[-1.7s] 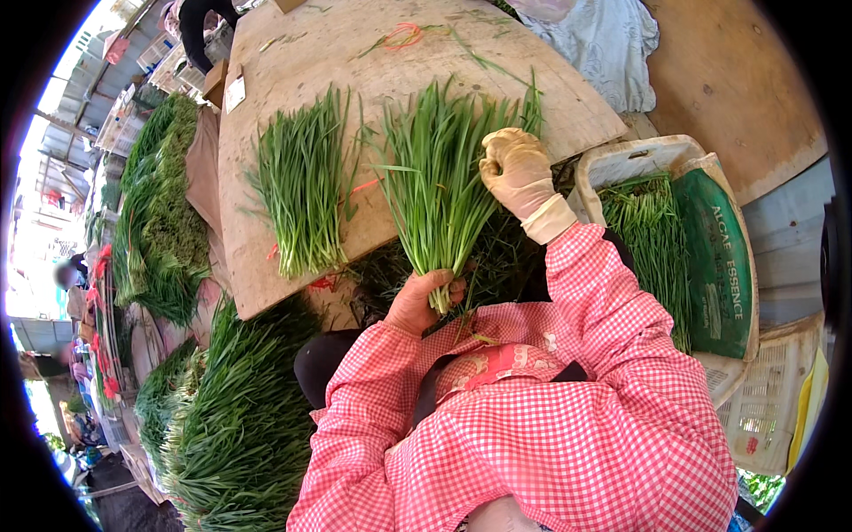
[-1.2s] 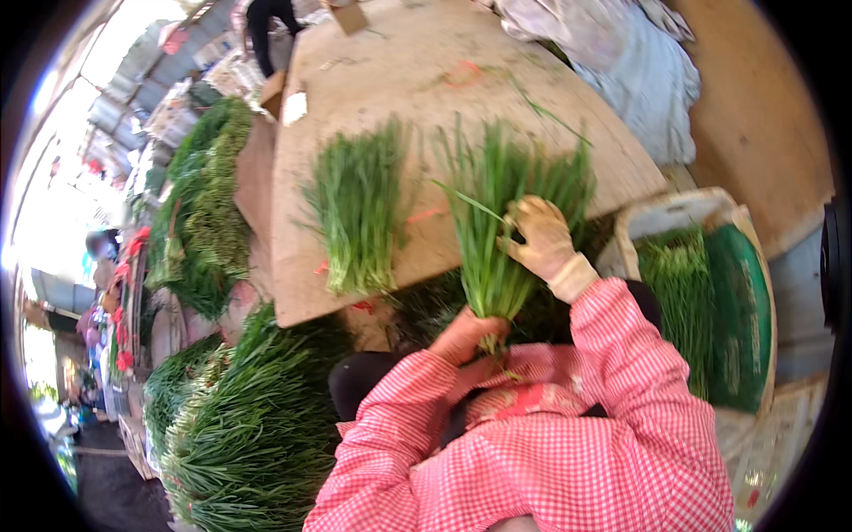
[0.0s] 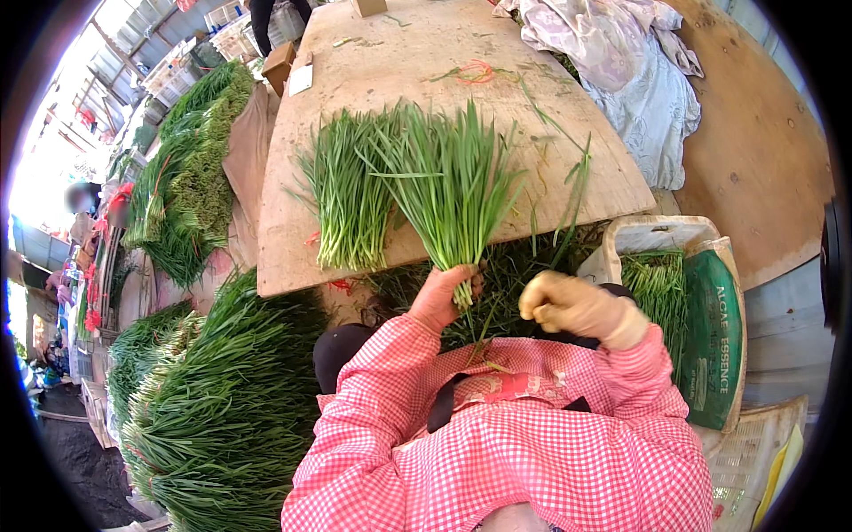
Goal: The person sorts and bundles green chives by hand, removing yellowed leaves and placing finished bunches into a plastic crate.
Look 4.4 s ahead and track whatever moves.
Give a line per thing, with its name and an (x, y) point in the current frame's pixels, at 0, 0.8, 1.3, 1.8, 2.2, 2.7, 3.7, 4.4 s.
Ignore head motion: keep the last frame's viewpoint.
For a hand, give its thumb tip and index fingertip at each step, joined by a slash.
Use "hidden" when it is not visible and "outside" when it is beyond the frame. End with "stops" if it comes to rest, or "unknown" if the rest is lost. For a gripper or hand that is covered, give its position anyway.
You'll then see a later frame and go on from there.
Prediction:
bunch of green chives: (450, 197) (476, 201) (461, 198) (466, 192) (516, 208) (531, 212) (492, 196) (474, 209)
left hand: (474, 267)/(474, 254) (492, 292)/(493, 279) (482, 276)/(482, 268) (487, 276)/(488, 260) (486, 298)/(473, 255) (483, 290)/(486, 253) (508, 296)/(509, 270) (494, 299)/(510, 285)
right hand: (537, 316)/(530, 313) (497, 245)/(504, 241) (552, 270)/(553, 265) (497, 289)/(487, 270) (487, 263)/(481, 255) (503, 247)/(495, 246) (490, 260)/(479, 249) (495, 262)/(484, 250)

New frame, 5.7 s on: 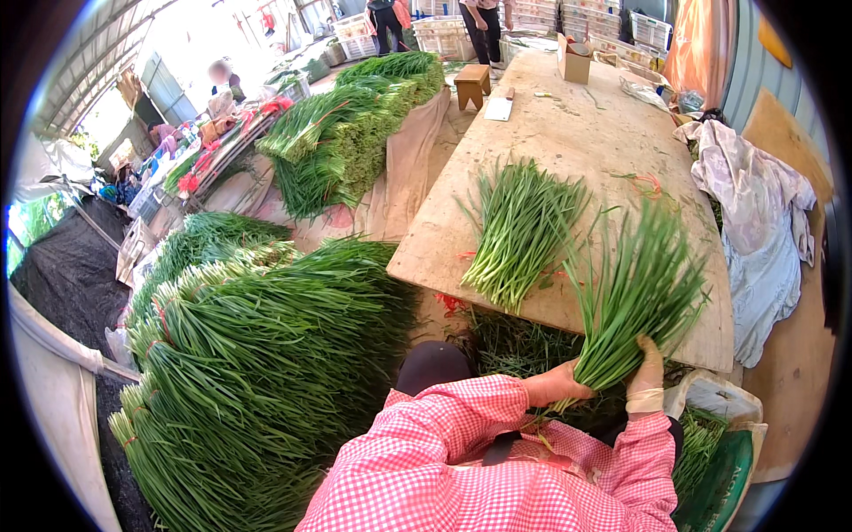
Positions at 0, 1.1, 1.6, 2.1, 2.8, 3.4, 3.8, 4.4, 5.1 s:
bunch of green chives: (628, 306) (597, 304) (596, 303) (597, 292) (586, 342) (604, 302) (602, 306) (620, 306) (610, 290)
left hand: (595, 389)/(604, 364) (592, 370)/(595, 366) (592, 372)/(592, 368) (593, 373)/(593, 372) (597, 375)/(596, 378) (595, 368)/(598, 365) (592, 367)/(596, 365) (601, 384)/(604, 378) (594, 363)/(597, 358)
right hand: (646, 336)/(639, 330) (696, 336)/(700, 323) (641, 343)/(641, 331) (601, 332)/(599, 309) (512, 244)/(499, 152) (684, 337)/(685, 316) (641, 364)/(637, 355) (623, 356)/(624, 343) (610, 384)/(600, 382)

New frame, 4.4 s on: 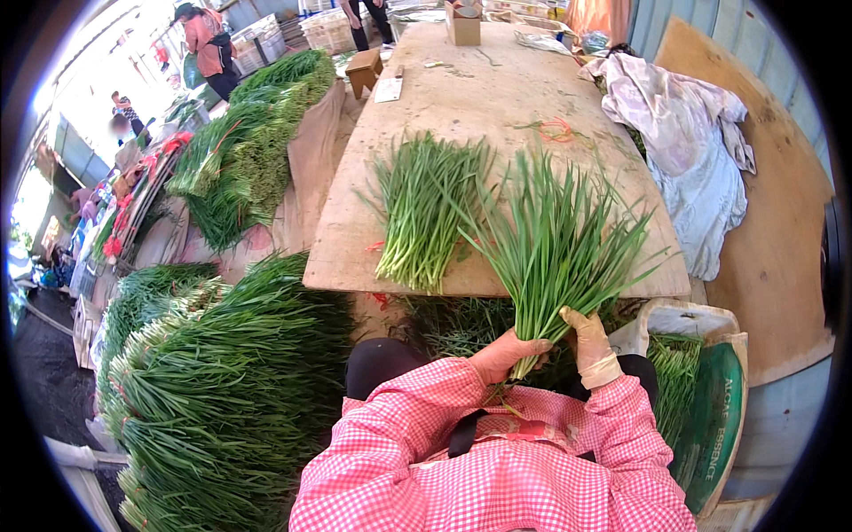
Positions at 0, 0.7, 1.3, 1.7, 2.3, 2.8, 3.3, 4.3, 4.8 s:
bunch of green chives: (549, 259) (533, 246) (539, 253) (557, 263) (554, 263) (545, 257) (541, 258) (538, 264) (535, 266)
left hand: (549, 343)/(552, 335) (536, 324)/(538, 317) (537, 326)/(539, 324) (540, 335)/(546, 329) (546, 344)/(548, 334) (538, 336)/(541, 326) (541, 341)/(544, 330) (539, 346)/(537, 332) (538, 338)/(538, 324)
right hand: (565, 309)/(564, 295) (558, 341)/(549, 341) (558, 336)/(547, 344) (554, 327)/(550, 313) (550, 333)/(547, 310) (664, 277)/(661, 267) (574, 288)/(576, 264) (537, 308)/(544, 310) (575, 294)/(562, 291)

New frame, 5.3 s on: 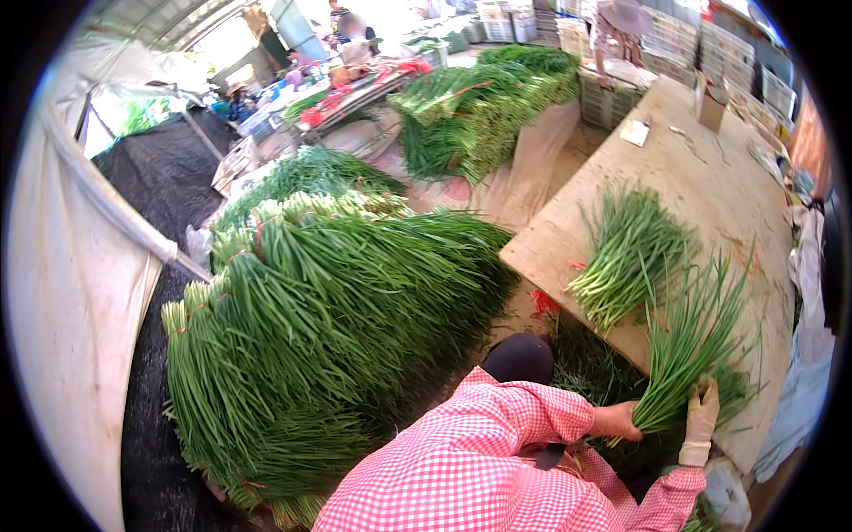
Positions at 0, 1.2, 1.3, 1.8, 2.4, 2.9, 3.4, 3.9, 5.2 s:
bunch of green chives: (682, 348) (673, 353) (675, 355) (675, 368) (680, 361) (664, 359) (664, 364) (667, 356) (668, 364)
left hand: (639, 439)/(663, 416) (626, 434)/(644, 405) (626, 432)/(641, 402) (629, 430)/(637, 399) (634, 424)/(643, 407) (629, 407)/(630, 408) (628, 417)/(631, 415) (621, 422)/(624, 417) (618, 430)/(622, 425)
right hand: (695, 387)/(702, 378) (659, 416)/(668, 427) (655, 421)/(667, 430) (638, 437)/(642, 447) (643, 461)/(639, 467) (594, 455)/(605, 442) (619, 435)/(618, 437) (692, 382)/(687, 379) (675, 379)/(674, 384)

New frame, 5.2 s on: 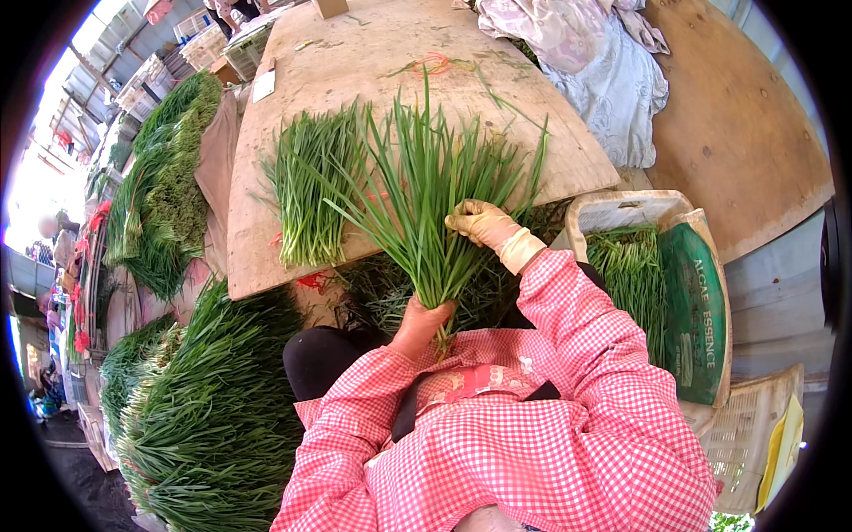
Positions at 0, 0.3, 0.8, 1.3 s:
bunch of green chives: (429, 215) (424, 215) (425, 212) (412, 208)
right hand: (446, 218)/(454, 221) (451, 214)/(456, 215) (544, 142)/(537, 142) (446, 249)/(461, 224)

